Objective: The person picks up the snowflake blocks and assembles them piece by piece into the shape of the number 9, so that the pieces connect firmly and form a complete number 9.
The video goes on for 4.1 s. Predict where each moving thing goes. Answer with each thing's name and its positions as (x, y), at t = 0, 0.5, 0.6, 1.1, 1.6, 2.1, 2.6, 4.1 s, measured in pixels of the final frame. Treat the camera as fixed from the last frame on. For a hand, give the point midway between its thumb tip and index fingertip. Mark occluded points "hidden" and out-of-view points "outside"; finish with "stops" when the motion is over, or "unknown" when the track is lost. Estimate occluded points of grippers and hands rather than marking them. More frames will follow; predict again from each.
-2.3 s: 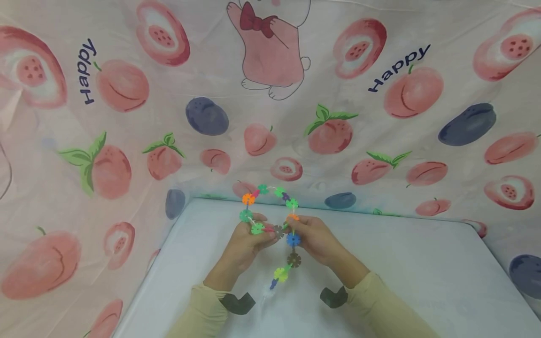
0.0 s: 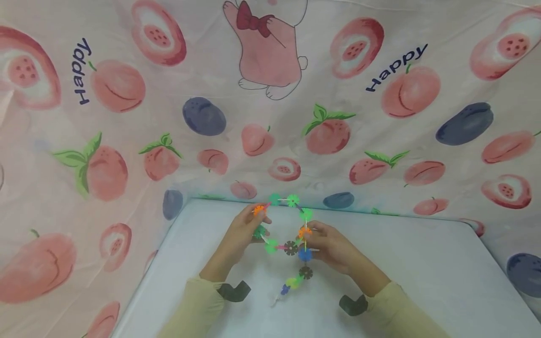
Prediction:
colorful snowflake block number 9: (290, 248) (290, 256) (290, 262) (291, 270) (291, 271) (288, 274) (287, 265) (318, 266)
left hand: (267, 210) (273, 215) (276, 217) (282, 222) (283, 224) (287, 226) (277, 221) (287, 243)
right hand: (302, 233) (302, 218) (300, 217) (298, 216) (297, 216) (296, 222) (300, 224) (330, 253)

